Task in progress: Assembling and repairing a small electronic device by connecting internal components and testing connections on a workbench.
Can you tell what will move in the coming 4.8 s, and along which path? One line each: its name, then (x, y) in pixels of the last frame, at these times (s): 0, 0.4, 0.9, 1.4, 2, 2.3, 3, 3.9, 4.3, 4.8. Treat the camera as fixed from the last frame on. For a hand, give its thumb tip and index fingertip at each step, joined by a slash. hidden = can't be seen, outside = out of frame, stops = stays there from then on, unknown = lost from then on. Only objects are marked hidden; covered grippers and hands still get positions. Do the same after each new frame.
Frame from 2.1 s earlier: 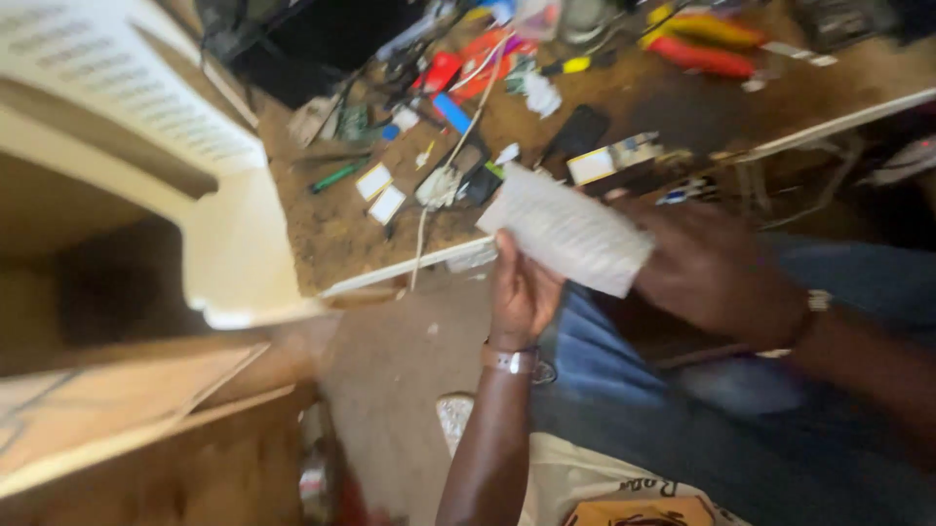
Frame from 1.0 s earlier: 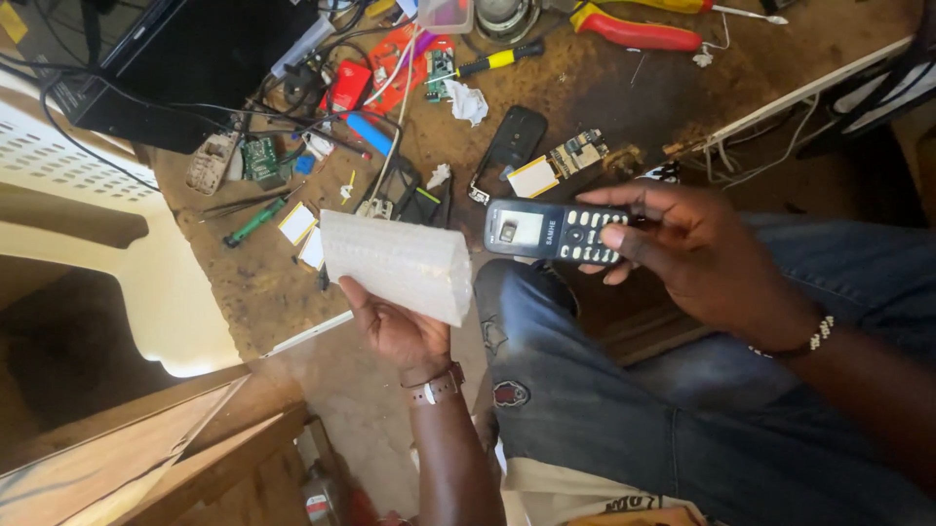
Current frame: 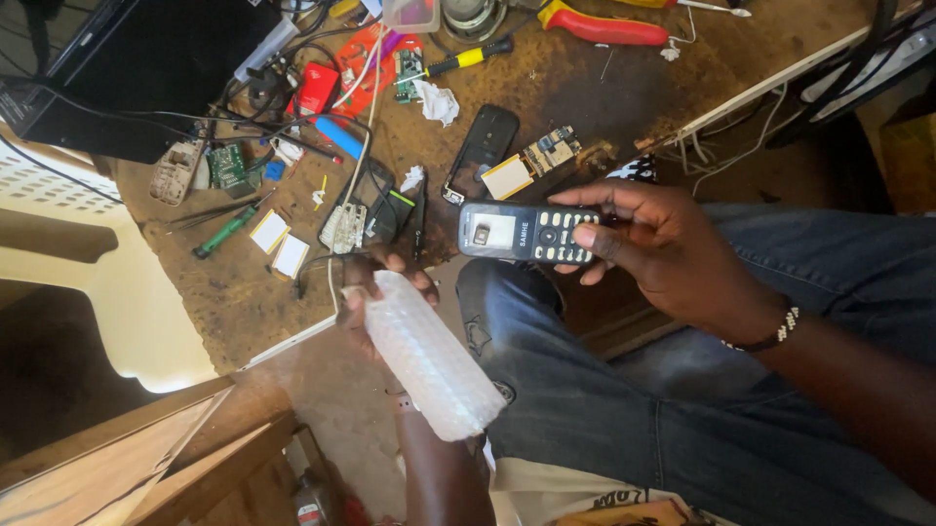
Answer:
white bubble wrap pouch: (431, 357) (504, 378) (512, 379) (515, 382) (511, 370) (511, 369) (512, 368) (510, 369) (513, 366) (501, 386)
black keypad mobile phone: (529, 234) (514, 260) (507, 270) (508, 269) (542, 256) (539, 256) (545, 256) (541, 258) (531, 256) (518, 269)
left hand: (356, 296)/(368, 292) (519, 287)/(504, 223) (513, 298)/(500, 227) (517, 295)/(510, 240) (502, 279)/(521, 285) (501, 280)/(519, 281) (509, 273)/(525, 283) (506, 275)/(522, 285) (511, 273)/(525, 276) (518, 302)/(503, 239)
right hand: (577, 235)/(553, 200) (555, 261)/(538, 236) (553, 267)/(533, 243) (525, 312)/(477, 270) (570, 246)/(515, 232) (568, 246)/(515, 233) (565, 244)/(520, 231) (564, 244)/(518, 234) (555, 260)/(515, 235) (551, 294)/(509, 272)

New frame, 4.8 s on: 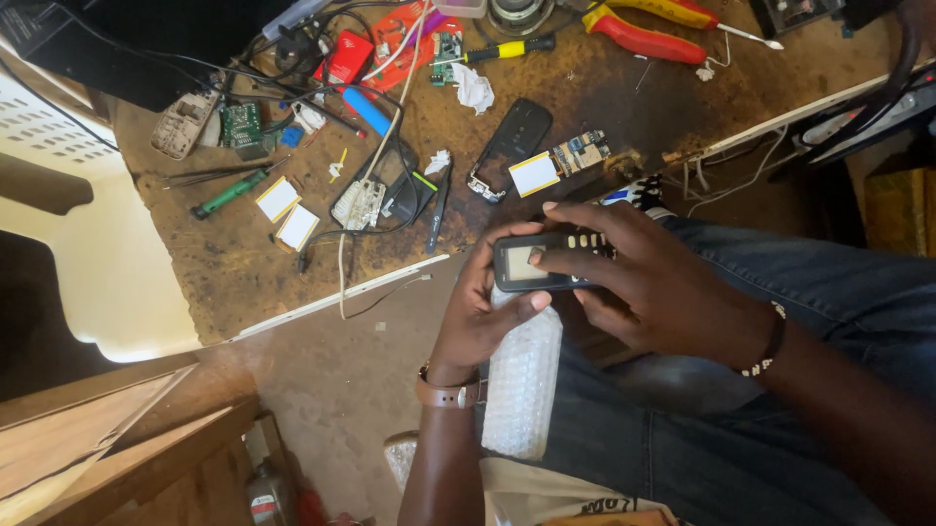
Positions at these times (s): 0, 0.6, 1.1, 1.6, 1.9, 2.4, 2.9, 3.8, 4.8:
left hand: (547, 293)/(536, 230) (541, 296)/(523, 236) (536, 294)/(512, 234) (536, 291)/(509, 232) (537, 295)/(512, 234) (539, 294)/(516, 228) (536, 295)/(514, 227) (542, 297)/(522, 231) (548, 292)/(528, 228)
right hand: (577, 291)/(540, 263) (618, 257)/(603, 171) (673, 229)/(653, 164) (617, 297)/(593, 203) (607, 293)/(585, 212) (611, 292)/(591, 217) (615, 286)/(588, 215) (598, 298)/(571, 223) (597, 280)/(567, 235)

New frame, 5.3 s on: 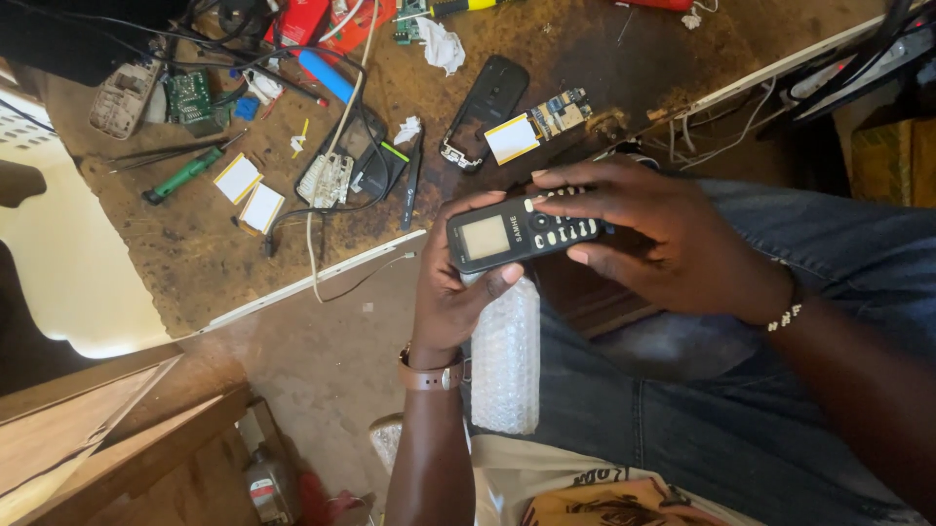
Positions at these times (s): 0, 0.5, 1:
right hand: (573, 253)/(538, 203) (573, 270)/(546, 210) (607, 210)/(562, 177)

